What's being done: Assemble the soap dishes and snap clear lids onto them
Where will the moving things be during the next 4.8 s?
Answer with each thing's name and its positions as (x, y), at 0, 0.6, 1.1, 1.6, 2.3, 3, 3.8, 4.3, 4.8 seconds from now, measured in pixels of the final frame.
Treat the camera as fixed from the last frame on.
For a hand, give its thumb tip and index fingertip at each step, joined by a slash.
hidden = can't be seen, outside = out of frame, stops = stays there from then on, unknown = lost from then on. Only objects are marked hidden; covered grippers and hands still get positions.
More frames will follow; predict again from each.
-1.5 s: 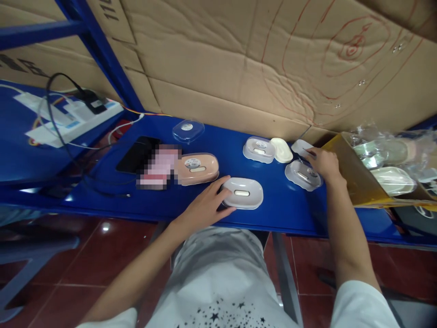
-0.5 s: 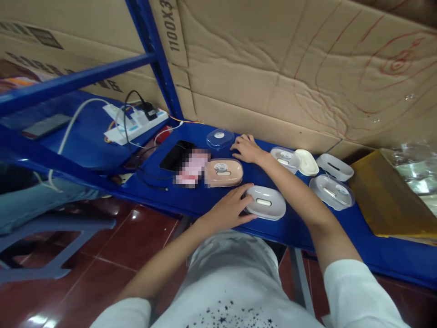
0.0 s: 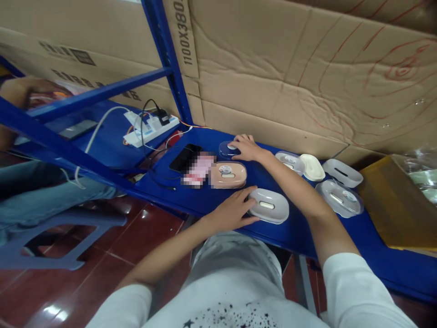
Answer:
grey slotted soap tray: (268, 206) (266, 206) (266, 208) (264, 209) (253, 204) (248, 168) stops
clear lid with sticker: (231, 149) (259, 155) (265, 201) (263, 204) (253, 199) (248, 162) stops
peach slotted soap tray: (229, 176) (229, 176) (229, 176) (229, 176) (239, 160) (237, 149) stops
clear lid with sticker: (228, 171) (228, 171) (228, 171) (228, 171) (240, 155) (238, 144) stops
grey scalloped soap tray: (339, 200) (339, 200) (339, 200) (339, 200) (339, 200) (341, 204) (304, 192) stops
clear lid with sticker: (341, 195) (341, 195) (341, 195) (341, 195) (341, 195) (342, 199) (305, 187) stops
cream soap dish base: (312, 167) (312, 167) (312, 167) (312, 167) (312, 167) (312, 167) (312, 167) (311, 165) (264, 207)
left hand: (258, 220)/(257, 206) (257, 220)/(258, 201) (257, 219)/(257, 184) (258, 218)/(262, 191) (241, 190)/(251, 172) (247, 202)/(249, 184) (244, 206)/(247, 194) (244, 206)/(246, 195) (254, 233)/(265, 210)
right hand: (234, 158)/(228, 145) (257, 171)/(259, 147) (268, 217)/(265, 190) (264, 219)/(263, 192) (259, 215)/(254, 192) (327, 185)/(331, 182) (336, 188)/(339, 183) (314, 181)/(313, 173) (281, 229)/(274, 225)

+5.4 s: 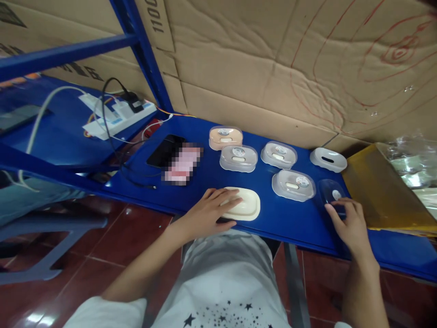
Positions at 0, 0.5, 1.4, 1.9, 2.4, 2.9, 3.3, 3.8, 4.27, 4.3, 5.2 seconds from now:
grey slotted soap tray: (328, 159) (328, 159) (328, 158) (296, 221) (253, 230) (250, 228) (247, 226) (237, 194) (245, 198) stops
cream soap dish base: (240, 204) (247, 211) (242, 214) (259, 210) (252, 212) (248, 216) (252, 209) (255, 214) (250, 215) (250, 214) (247, 213)
clear lid with sticker: (333, 194) (332, 204) (262, 187) (262, 187) (262, 187) (254, 184) (287, 199) (287, 199) (291, 204) (289, 203) (280, 191)
left hand: (234, 221)/(244, 202) (234, 224)/(245, 194) (230, 230)/(237, 211) (244, 233)/(246, 205) (243, 233)/(247, 207) (234, 240)/(244, 212) (240, 232)/(248, 205) (234, 212)/(234, 191) (241, 214)/(249, 199) (239, 213)/(248, 197) (234, 216)/(236, 207)
right hand: (323, 206)/(328, 200) (340, 222)/(344, 204) (330, 169)/(330, 163) (299, 248)/(291, 234) (277, 220)/(264, 207) (263, 201)/(258, 184) (265, 232)/(261, 211) (260, 230)/(253, 212) (298, 221)/(298, 201) (297, 221)/(297, 201) (259, 216)/(255, 206)

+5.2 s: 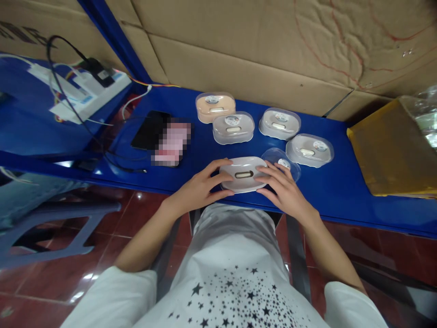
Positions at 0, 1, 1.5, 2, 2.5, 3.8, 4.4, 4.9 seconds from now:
grey slotted soap tray: (234, 130) (234, 130) (234, 130) (234, 130) (234, 130) (234, 130) (250, 137) (259, 142)
clear lid with sticker: (214, 102) (214, 102) (214, 102) (214, 102) (214, 102) (219, 95) (216, 77) (216, 77)
clear lid with sticker: (311, 147) (311, 147) (311, 147) (311, 147) (311, 147) (313, 128) (318, 127) (334, 125)
grey slotted soap tray: (244, 174) (243, 182) (250, 183) (248, 183) (265, 180) (310, 171) stops
clear lid with sticker: (281, 164) (279, 166) (251, 176) (249, 179) (267, 175) (376, 162) stops
left hand: (232, 193)/(234, 184) (232, 203)/(235, 190) (236, 199)/(244, 182) (239, 203)/(231, 194) (234, 191)/(238, 171) (218, 110)/(218, 93) (247, 126)/(247, 118) (258, 153)/(253, 143)
right hand: (259, 191)/(254, 182) (274, 186)/(279, 166) (266, 198)/(258, 185) (263, 199)/(258, 190) (274, 198)/(271, 186) (317, 132)/(315, 124) (322, 130)/(315, 125) (281, 125)/(275, 109)

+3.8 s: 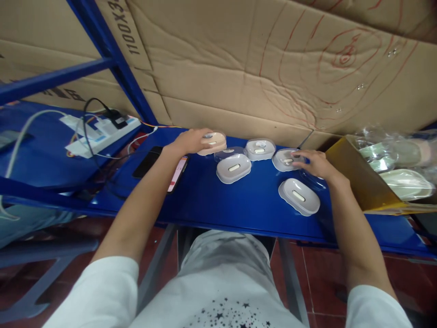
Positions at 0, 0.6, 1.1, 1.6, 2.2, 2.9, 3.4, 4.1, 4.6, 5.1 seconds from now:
clear lid with sticker: (260, 146) (260, 146) (260, 147) (277, 144) (278, 148) stops
grey scalloped soap tray: (287, 162) (287, 162) (287, 162) (287, 162) (291, 168) (310, 162) (319, 162) stops
clear lid with sticker: (288, 158) (291, 156) (304, 155) (304, 155) (304, 155) hidden hidden hidden hidden hidden
grey slotted soap tray: (299, 197) (299, 197) (299, 197) (299, 197) (299, 197) (299, 197) (299, 197) (285, 188) (273, 190) (296, 171)
clear lid with sticker: (315, 179) (315, 179) (315, 179) (315, 179) (315, 179) (315, 179) (319, 195) (323, 190) stops
cream soap dish base: hidden hidden hidden (244, 178) (230, 188) (230, 188) (230, 188) (230, 188) (235, 192) (238, 192)
left hand: (211, 146)/(211, 133) (234, 158)/(234, 151) (244, 179)/(240, 171) (240, 175)/(239, 172) (229, 154)/(235, 151) (215, 152)/(216, 149) (217, 149)/(217, 146) (227, 179)/(229, 174) (233, 201)/(231, 199) (237, 203)/(236, 201)
right hand: (292, 160)/(290, 154) (295, 159)/(290, 155) (263, 156)/(257, 143) (287, 147)/(289, 148) (287, 175)/(280, 167) (326, 154)/(320, 149) (311, 201)/(310, 190) (287, 200)/(281, 189) (275, 201)/(275, 196) (278, 167)/(277, 158)

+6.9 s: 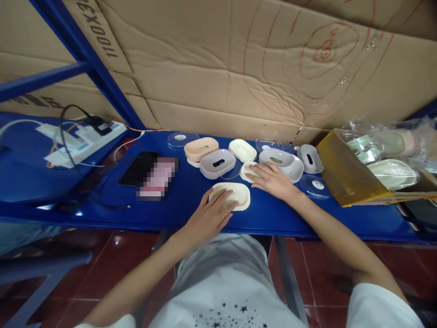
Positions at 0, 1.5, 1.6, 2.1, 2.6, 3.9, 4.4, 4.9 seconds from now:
grey slotted soap tray: (218, 163) (212, 169) (205, 170) (192, 192) (200, 180) (228, 195) (224, 202) (204, 205)
clear lid with sticker: (232, 171) (232, 171) (232, 171) (232, 171) (250, 160) (231, 166) stops
cream soap dish base: (230, 196) (261, 193) (258, 193) (259, 194) (259, 194) (238, 208) (229, 215) hidden
left hand: (230, 213)/(238, 204) (205, 184)/(199, 177) (205, 186)/(200, 180) (190, 206)/(188, 202) (203, 190)/(205, 186) (226, 207)/(231, 201) (223, 217)/(222, 211) (210, 215)/(207, 192)
right hand: (253, 184)/(245, 176) (271, 206)/(268, 200) (268, 208)/(264, 201) (234, 198)/(224, 187) (260, 153)/(265, 144) (252, 211)/(264, 183) (261, 200)/(256, 182) (242, 172)/(234, 162)

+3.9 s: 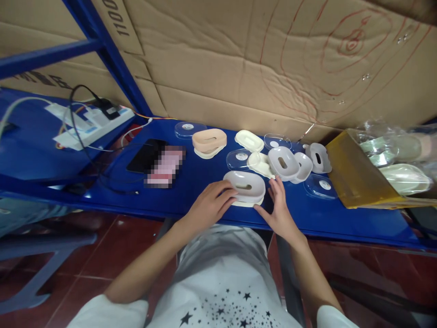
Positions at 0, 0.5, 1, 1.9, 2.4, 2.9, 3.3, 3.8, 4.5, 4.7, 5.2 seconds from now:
grey slotted soap tray: (244, 187) (236, 194) (221, 193) (224, 191) (225, 190) (230, 175) stops
clear lid with sticker: (240, 159) (240, 159) (237, 157) (223, 185) (225, 185) (229, 170) (232, 170) (231, 170) (229, 169) stops
cream soap dish base: (246, 201) (237, 208) hidden hidden hidden hidden hidden hidden hidden hidden hidden
left hand: (234, 199)/(238, 194) (228, 209)/(228, 204) (216, 207)/(214, 184) (216, 203)/(219, 186) (222, 200)/(222, 186) (219, 185)/(220, 172) (227, 181)/(233, 171) (226, 181)/(230, 171) (222, 180)/(221, 169) (224, 182)/(224, 172) (223, 183)/(223, 169)
right hand: (258, 206)/(272, 179) (267, 195)/(265, 178) (250, 166)/(242, 155) (244, 201)/(224, 196) (239, 206)/(230, 190) (258, 192)/(257, 171) (243, 189)/(244, 164) (245, 183)/(237, 171) (244, 181)/(236, 167) (242, 184)/(237, 168) (242, 184)/(241, 166)

